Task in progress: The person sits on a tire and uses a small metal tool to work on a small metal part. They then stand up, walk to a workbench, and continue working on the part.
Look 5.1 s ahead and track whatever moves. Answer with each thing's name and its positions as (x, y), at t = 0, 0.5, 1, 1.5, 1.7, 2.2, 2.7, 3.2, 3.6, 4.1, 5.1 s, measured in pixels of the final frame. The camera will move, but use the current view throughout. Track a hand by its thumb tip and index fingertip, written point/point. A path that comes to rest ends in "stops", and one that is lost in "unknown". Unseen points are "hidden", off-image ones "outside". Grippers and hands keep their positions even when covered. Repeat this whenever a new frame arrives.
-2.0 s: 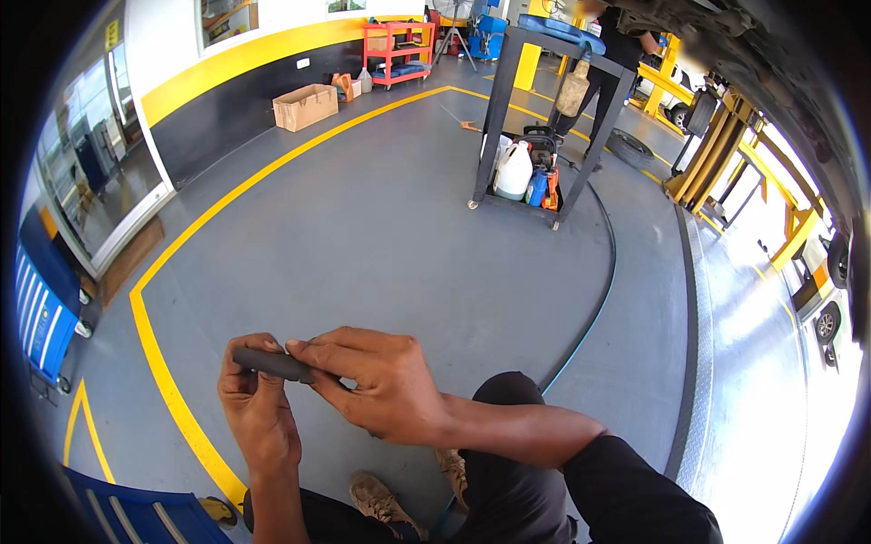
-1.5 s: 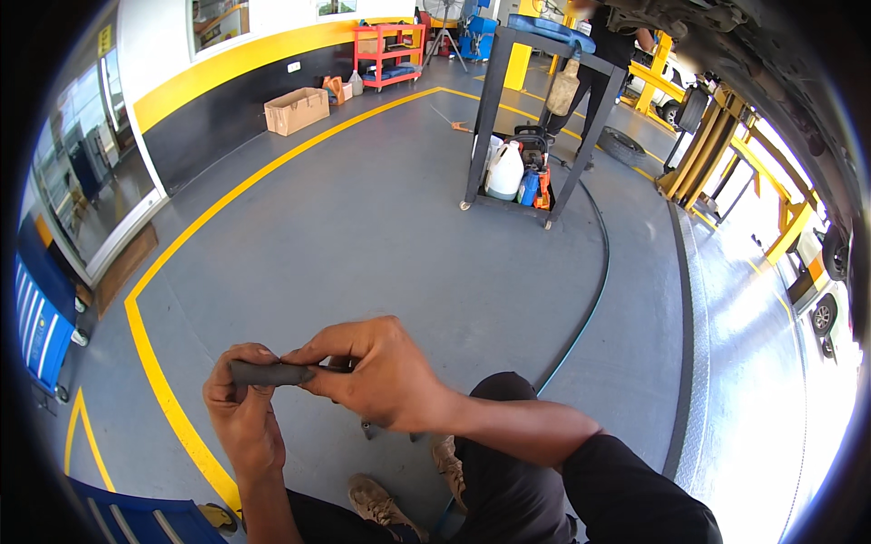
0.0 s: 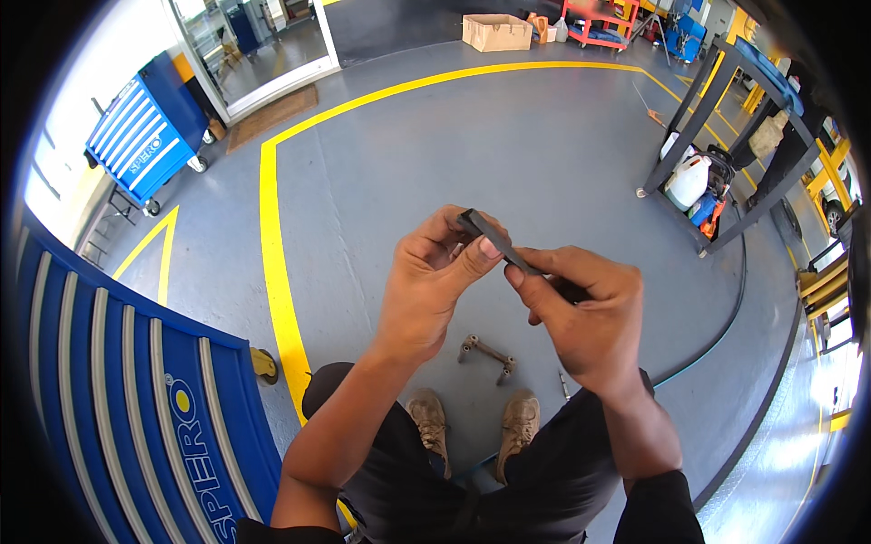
thin metal rod tool with dark wrap: (506, 250) (508, 249) (510, 259) (509, 253) (521, 235) (551, 247) (530, 350) (525, 370) (519, 368) (521, 370) hidden
metal brake caliper bracket: (487, 354) (487, 354) (487, 354) (487, 354) (487, 354) (487, 354) (487, 354) (501, 357) stops
left hand: (497, 245)/(497, 234) (492, 237)/(493, 226) (490, 238)/(485, 230) (490, 240)/(495, 219) (493, 219)/(496, 207) (542, 230)/(541, 227) (527, 346)/(523, 348) (492, 336)/(486, 334) (492, 333)/(485, 333) (499, 330)/(492, 329) (500, 330)/(495, 329)
right hand: (517, 273)/(516, 259) (516, 268)/(522, 238) (508, 273)/(514, 247) (516, 267)/(505, 259) (526, 251)/(530, 232) (559, 252)/(559, 253) (531, 352)/(533, 352) (529, 369)/(528, 371) (526, 364)/(524, 365) (526, 366)/(519, 367) (520, 372)/(518, 370)

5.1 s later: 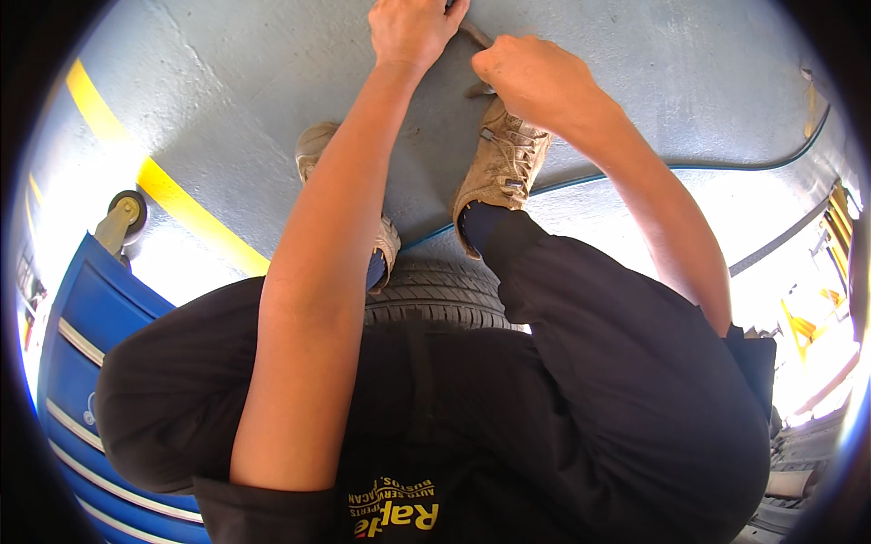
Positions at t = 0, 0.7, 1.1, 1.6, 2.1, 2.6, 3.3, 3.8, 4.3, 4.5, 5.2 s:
right hand: (508, 79)/(505, 75) (516, 76)/(514, 76) (518, 78)/(523, 73) (521, 78)/(522, 72) (525, 83)/(526, 79) (526, 81)/(526, 76) (522, 81)/(522, 75) (523, 81)/(524, 73) (519, 78)/(523, 72) (510, 73)/(515, 68) (519, 81)/(519, 75)

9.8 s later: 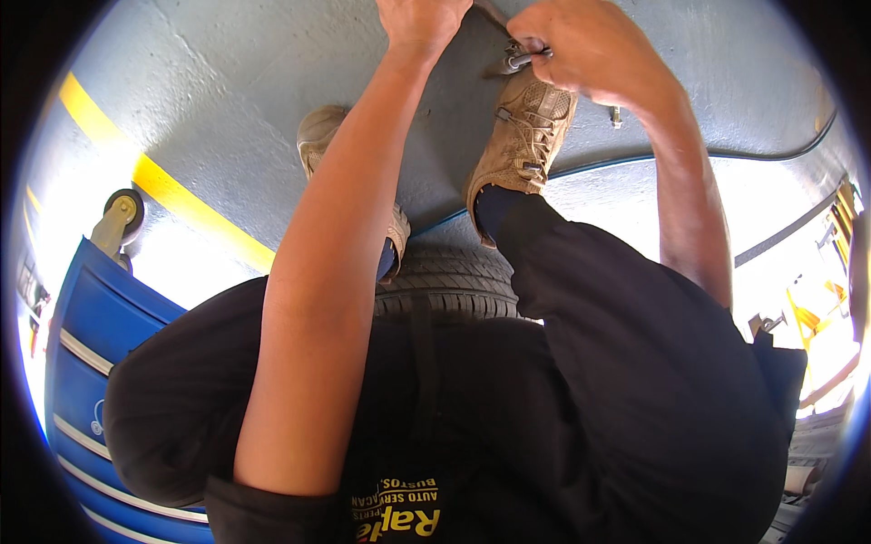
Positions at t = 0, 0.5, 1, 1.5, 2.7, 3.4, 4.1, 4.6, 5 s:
thin metal rod tool with dark wrap: (533, 56) (527, 62) (524, 63) (525, 64) (533, 57) (524, 60) (517, 62) (517, 62) (535, 60)

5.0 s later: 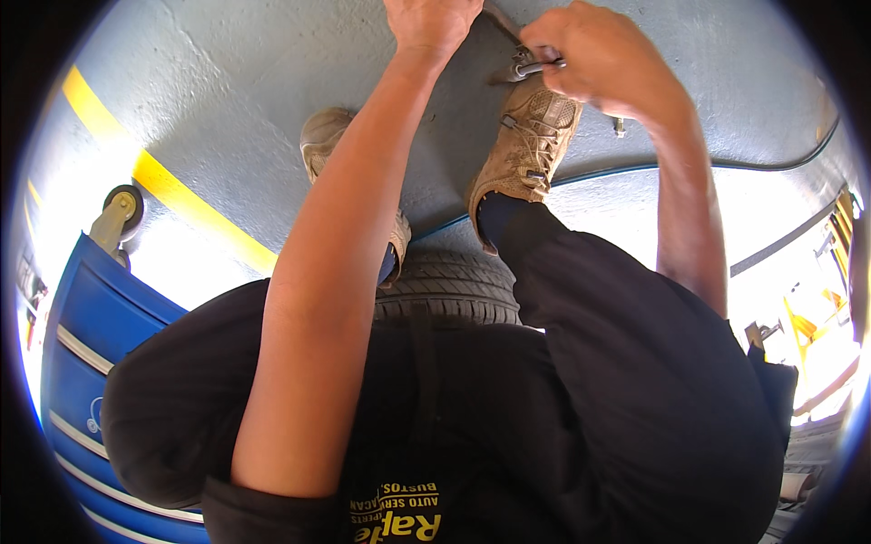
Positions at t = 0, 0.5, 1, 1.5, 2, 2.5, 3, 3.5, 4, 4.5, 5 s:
thin metal rod tool with dark wrap: (542, 65) (536, 62) (538, 65) (533, 68) (528, 67) (528, 67) (535, 64) (530, 67) (531, 66) outside outside
metal brake caliper bracket: (499, 19) (498, 17) (498, 20) (498, 19) (494, 15) (495, 17) (497, 18) (496, 18) (499, 18) (473, 16) (473, 16)
right hand: (553, 72)/(556, 62) (552, 68)/(553, 56) (545, 68)/(551, 63) (549, 70)/(555, 64) (541, 70)/(545, 58) (541, 71)/(545, 62) (548, 67)/(547, 56) (548, 68)/(545, 58) (545, 70)/(551, 59) (646, 14)/(646, 30) (570, 25)/(583, 21)

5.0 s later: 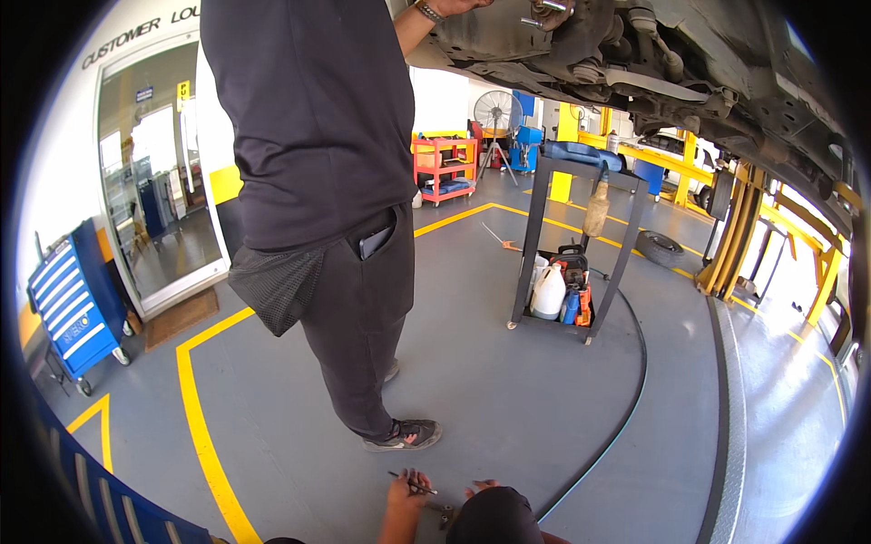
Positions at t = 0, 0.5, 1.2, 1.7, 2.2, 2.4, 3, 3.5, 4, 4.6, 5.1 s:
thin metal rod tool with dark wrap: (412, 483) (318, 449) (306, 447) (306, 452) (306, 456) (325, 451) (62, 390) hidden hidden hidden hidden
metal brake caliper bracket: (440, 511) (440, 511) (428, 507) (426, 509) (444, 500) (425, 492) (337, 465) (198, 450) hidden (90, 107) (137, 131)
small silver guide pin: hidden hidden hidden hidden hidden hidden hidden hidden hidden (102, 103) (187, 95)
left hand: (398, 467)/(407, 466) (301, 429)/(304, 423) (287, 429)/(290, 424) (285, 434)/(290, 428) (272, 447)/(274, 446) (308, 439)/(315, 431) (58, 402)/(70, 408) unknown
right hand: (462, 490)/(468, 485) (469, 495)/(477, 495) (437, 512)/(444, 512) (434, 514)/(441, 514) (415, 512)/(421, 513) (429, 493)/(434, 491) (365, 468)/(364, 459) (247, 458)/(252, 444) (51, 229)/(66, 220) (90, 132)/(96, 134) (183, 116)/(188, 123)

